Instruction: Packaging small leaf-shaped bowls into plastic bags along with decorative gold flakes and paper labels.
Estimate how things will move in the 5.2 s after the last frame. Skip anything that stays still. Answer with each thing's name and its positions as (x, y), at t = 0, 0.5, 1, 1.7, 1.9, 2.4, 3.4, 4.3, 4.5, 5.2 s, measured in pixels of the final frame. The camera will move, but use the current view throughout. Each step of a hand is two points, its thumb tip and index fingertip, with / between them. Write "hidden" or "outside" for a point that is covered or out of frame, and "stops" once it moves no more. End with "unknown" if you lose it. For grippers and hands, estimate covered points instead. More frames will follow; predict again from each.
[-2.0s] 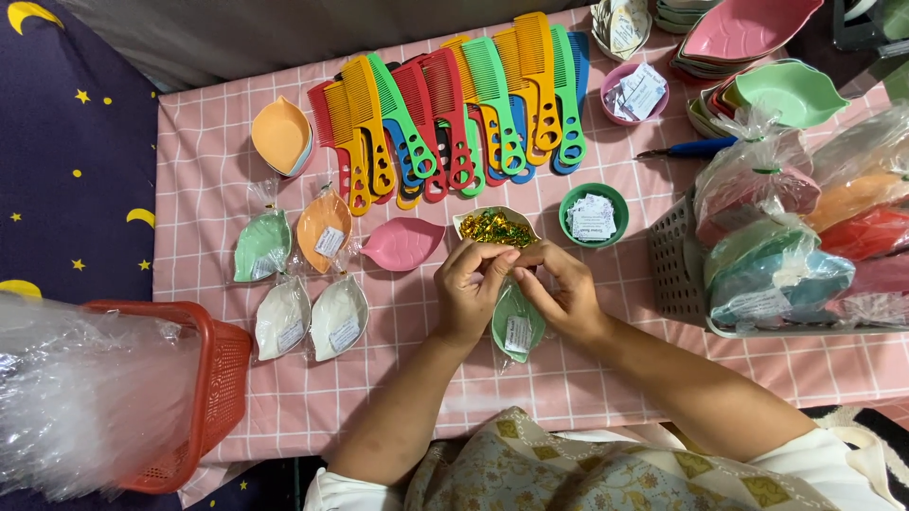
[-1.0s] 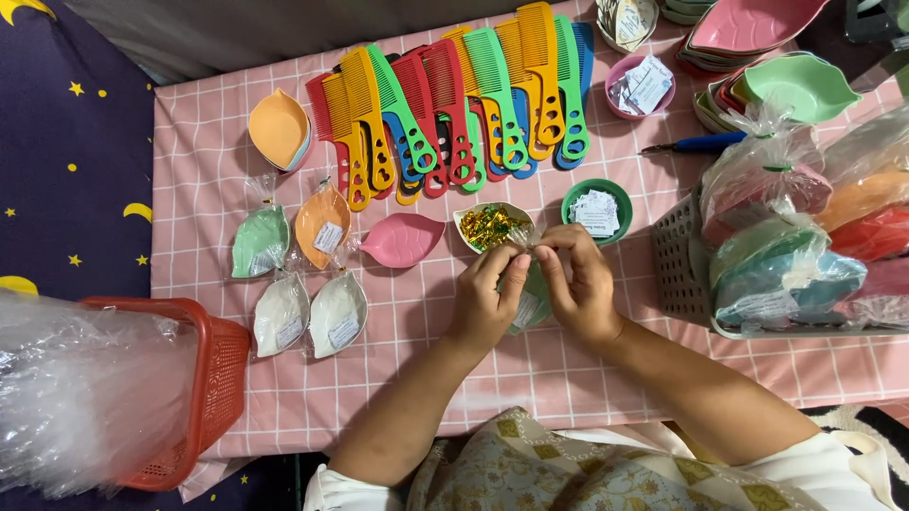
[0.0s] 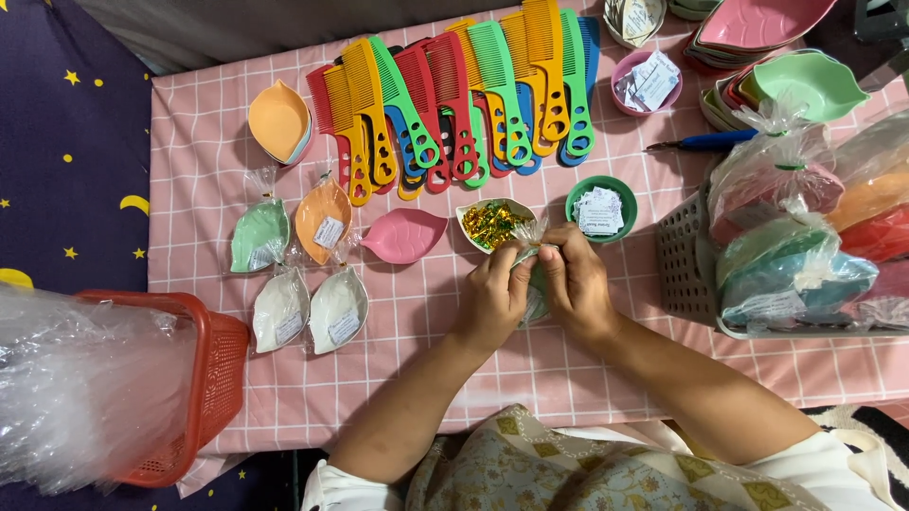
green leaf bowl in clear bag: (533, 288) (533, 287) (537, 273) (272, 190) (193, 137) (237, 150) (232, 162) stops
left hand: (535, 259)/(528, 243) (532, 258)/(529, 244) (525, 260)/(529, 242) (241, 203)/(269, 198) (181, 180)/(187, 147) (206, 173)/(223, 151) (181, 404)/(105, 426) (152, 418)/(62, 445) (120, 441)/(65, 449) outside/(64, 500)
right hand: (549, 247)/(539, 246) (554, 247)/(540, 246) (572, 236)/(552, 232) (581, 241)/(562, 220) (570, 243)/(555, 232) (548, 254)/(540, 252) (536, 257)/(534, 258) (455, 252)/(468, 251) (408, 227)/(407, 222) (395, 211)/(396, 211)

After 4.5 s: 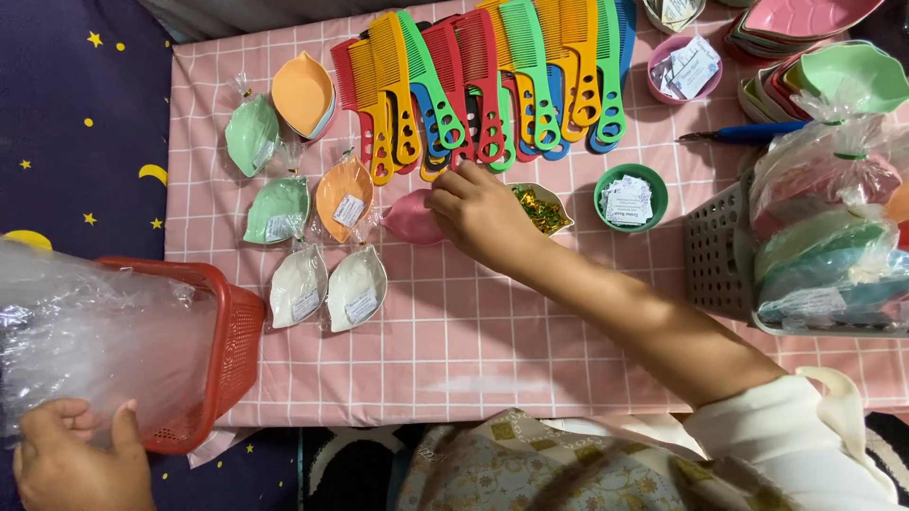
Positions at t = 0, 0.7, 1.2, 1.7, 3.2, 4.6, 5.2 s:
pink leaf bowl: (416, 217) (418, 223) (517, 165) (531, 175) (529, 188) (478, 215) (483, 219)
clear plastic bag: hidden (116, 356) (486, 325) (485, 297) (494, 288) (481, 256) (486, 257)
left hand: (134, 409)/(80, 413) (84, 484)/(76, 464) (476, 285)/(475, 275) (486, 257)/(482, 257) (505, 245)/(495, 241) (441, 209)/(461, 214) (452, 212)/(470, 211)
right hand: (431, 207)/(430, 202) (418, 190)/(419, 190) (558, 153)/(551, 103) (575, 168)/(560, 114) (565, 169)/(557, 140) (628, 200)/(626, 185) (641, 191)/(626, 159)

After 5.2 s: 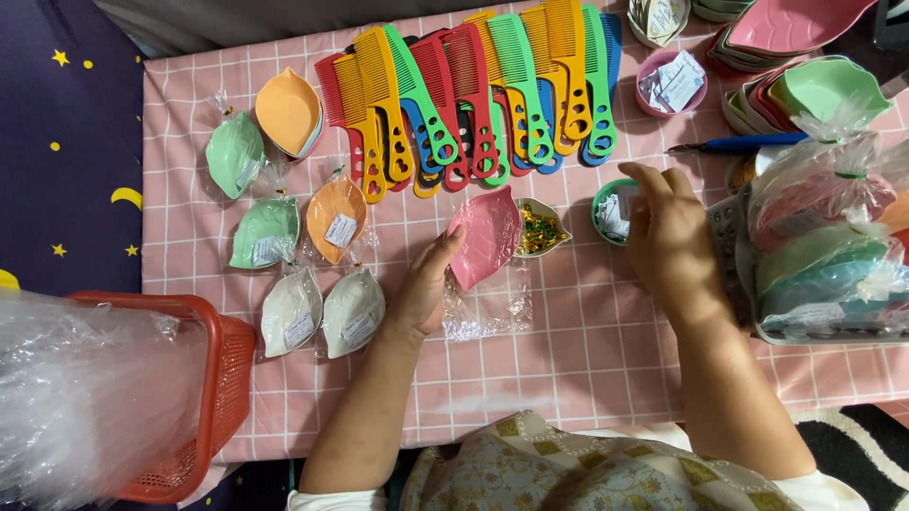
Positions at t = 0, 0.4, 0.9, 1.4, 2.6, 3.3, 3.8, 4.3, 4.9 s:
pink leaf bowl: (483, 237) (502, 248) (505, 252) (500, 251) (504, 271) (504, 271) (517, 265) (520, 280) (516, 281)
clear plastic bag: (487, 275) (499, 282) (503, 283) (500, 282) (503, 260) (505, 262) (512, 254) (518, 270) (514, 273)
white paper label: hidden (562, 184) (517, 217) (499, 245) (503, 266) (499, 272) (510, 266) (514, 284) (507, 283)
left hand: (452, 231)/(468, 228) (468, 235)/(484, 224) (476, 239)/(491, 222) (470, 234)/(482, 218) (468, 238)/(481, 215) (467, 228)/(489, 219) (477, 238)/(479, 227) (482, 240)/(478, 234) (478, 250)/(475, 240)
right hand: (639, 207)/(624, 175) (574, 177)/(576, 162) (534, 203)/(521, 197) (524, 222)/(519, 212) (529, 212)/(529, 214) (528, 215)/(534, 219) (531, 222)/(537, 197) (505, 244)/(506, 215) (505, 250)/(496, 232)

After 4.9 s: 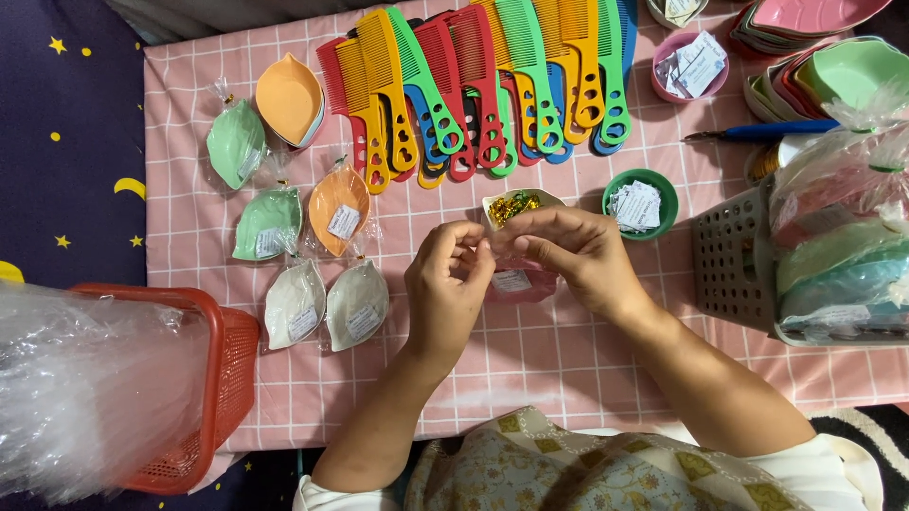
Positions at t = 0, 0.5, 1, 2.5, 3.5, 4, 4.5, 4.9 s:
white paper label: (511, 280) (514, 284) (512, 286) (512, 288) (513, 292) (513, 293) (510, 296) (516, 300)
left hand: (482, 245)/(478, 235) (495, 252)/(489, 225) (495, 248)/(491, 231) (493, 253)/(492, 247) (494, 253)/(494, 255) (489, 248)/(496, 262) (488, 248)/(488, 261) (483, 243)/(487, 263)
right hand: (509, 246)/(501, 227) (514, 244)/(507, 214) (517, 244)/(508, 207) (509, 247)/(508, 222) (511, 243)/(499, 242) (507, 250)/(497, 258) (505, 257)/(506, 252) (505, 266)/(511, 267)

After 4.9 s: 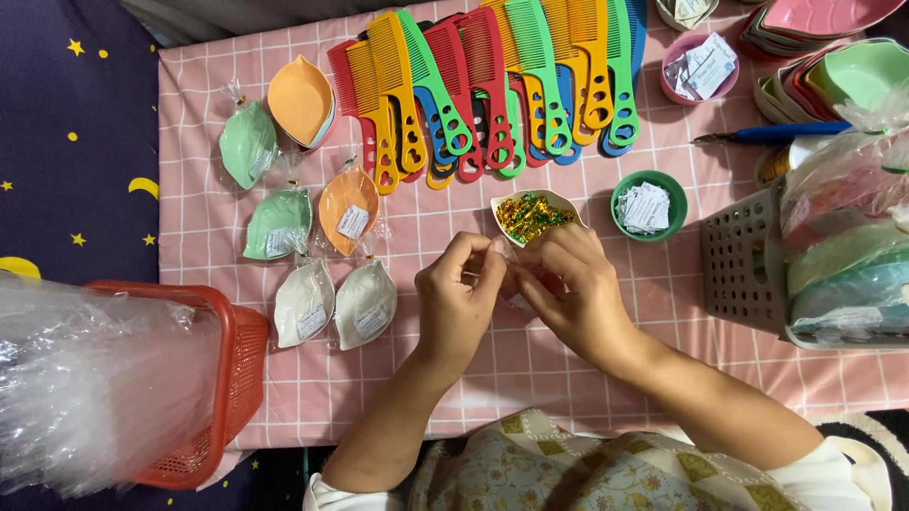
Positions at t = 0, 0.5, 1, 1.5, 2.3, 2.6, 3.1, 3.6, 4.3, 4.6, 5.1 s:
pink leaf bowl: (528, 291) (530, 297) (526, 296) (540, 291) (522, 335) (522, 333) (503, 301) (496, 297) (468, 278) (474, 283) (480, 288)
clear plastic bag: (523, 282) (526, 288) (525, 289) (537, 288) (525, 325) (525, 323) (503, 291) (496, 289) (470, 271) (475, 276) (482, 281)
white paper label: (525, 299) (533, 305) (528, 301) (538, 300) (517, 347) (509, 348) (511, 315) (503, 315) (474, 297) (476, 303) (481, 309)
left hand: (493, 242)/(497, 262) (496, 249)/(508, 231) (504, 254)/(507, 243) (508, 252)/(509, 239) (531, 281)/(533, 247) (535, 273)/(554, 275) (487, 236)/(508, 244) (484, 225)/(501, 232) (449, 215)/(469, 222) (459, 218)/(478, 227) (473, 223)/(492, 232)
right hand: (514, 266)/(520, 266) (515, 259)/(515, 258) (524, 251)/(521, 257) (519, 255)/(517, 255) (541, 266)/(524, 269) (536, 254)/(528, 260) (499, 253)/(507, 265) (478, 265)/(502, 271) (564, 204)/(563, 200) (550, 215)/(553, 209) (558, 217)/(561, 212)

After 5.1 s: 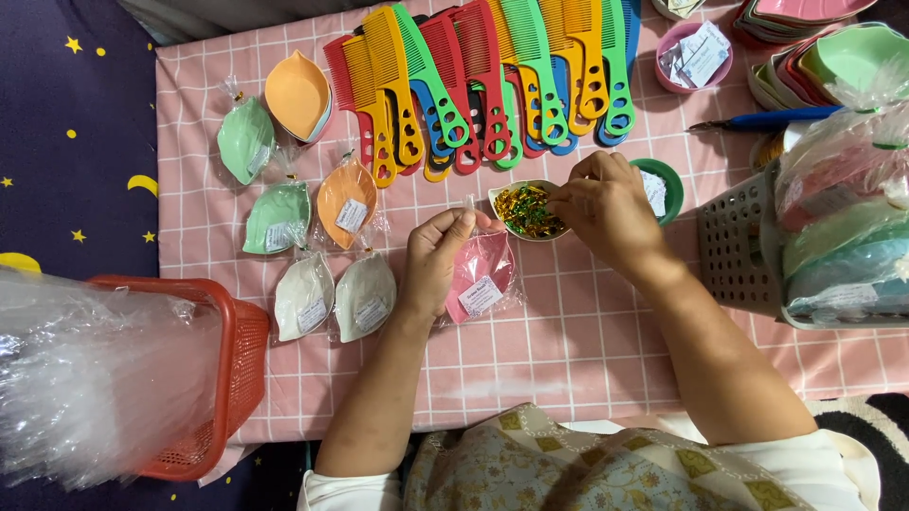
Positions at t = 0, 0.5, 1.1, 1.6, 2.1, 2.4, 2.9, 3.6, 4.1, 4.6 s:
pink leaf bowl: (479, 277) (489, 284) (479, 277) (478, 277) (492, 289) (499, 289) (494, 281) (524, 285) (519, 302) hidden
clear plastic bag: (480, 270) (491, 277) (480, 270) (479, 270) (494, 282) (500, 282) (495, 275) (522, 280) (523, 293) (503, 262)
white paper label: (480, 297) (489, 304) (480, 296) (480, 298) (488, 306) (490, 301) (485, 302) (529, 298) (524, 317) hidden
green foil twist tie: hidden hidden hidden hidden (536, 228) (527, 238) (513, 235) (511, 247) (517, 250) hidden
left hand: (470, 211)/(490, 220) (486, 218)/(504, 231) (472, 213)/(490, 224) (472, 213)/(490, 224) (503, 231)/(518, 247) (510, 242)/(522, 254) (499, 233)/(510, 241) (506, 248)/(515, 247) (510, 246)/(518, 240) (496, 253)/(513, 238)
right hand: (556, 207)/(558, 202) (559, 203)/(557, 197) (540, 225)/(542, 213) (550, 210)/(550, 208) (541, 225)/(531, 234) (530, 237)/(526, 244) (521, 236)/(522, 235) (510, 258)/(519, 255) (521, 253)/(519, 249) (516, 254)/(518, 256)

